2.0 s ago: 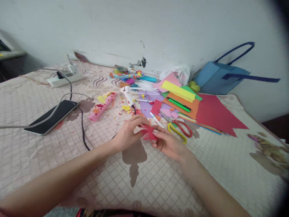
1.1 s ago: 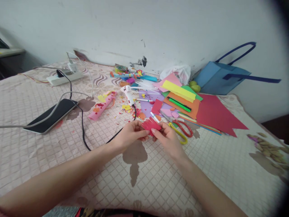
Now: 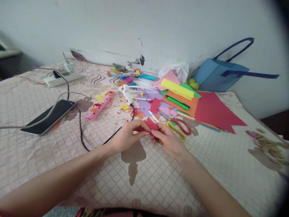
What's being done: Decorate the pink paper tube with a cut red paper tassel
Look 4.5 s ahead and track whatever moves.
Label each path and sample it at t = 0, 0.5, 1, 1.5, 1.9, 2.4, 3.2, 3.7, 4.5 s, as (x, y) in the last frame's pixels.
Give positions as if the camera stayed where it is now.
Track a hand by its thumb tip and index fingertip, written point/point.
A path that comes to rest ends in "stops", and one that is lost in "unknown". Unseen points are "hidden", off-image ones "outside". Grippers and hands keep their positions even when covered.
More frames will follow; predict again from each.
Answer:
red fringed paper tassel: (151, 125) (149, 125) (147, 125) (146, 125) (146, 125) (145, 125) (146, 126) stops
left hand: (149, 133)/(149, 133) (150, 132)/(146, 131) (150, 132)/(143, 120) (150, 132)/(146, 126) (150, 131)/(148, 130) (149, 130)/(146, 128) (149, 131)/(148, 129) (150, 132)/(149, 129) (148, 131)/(146, 130)

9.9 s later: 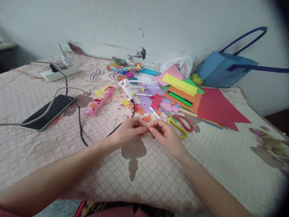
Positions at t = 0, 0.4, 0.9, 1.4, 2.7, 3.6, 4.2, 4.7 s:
right hand: (150, 129)/(148, 129) (150, 132)/(149, 129) (156, 128)/(155, 126) (155, 131)/(154, 128) (152, 133)/(149, 129) (151, 133)/(145, 134) (152, 133)/(146, 133) (150, 129)/(149, 127)

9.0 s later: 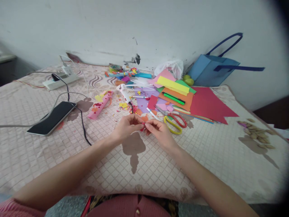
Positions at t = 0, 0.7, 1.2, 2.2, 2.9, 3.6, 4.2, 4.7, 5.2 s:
right hand: (146, 124)/(144, 127) (147, 122)/(147, 126) (146, 123)/(148, 127) (148, 125)/(145, 125) (148, 129)/(145, 126) (147, 124)/(146, 128) (147, 129)/(145, 127) (148, 131)/(146, 128) (148, 131)/(145, 129)

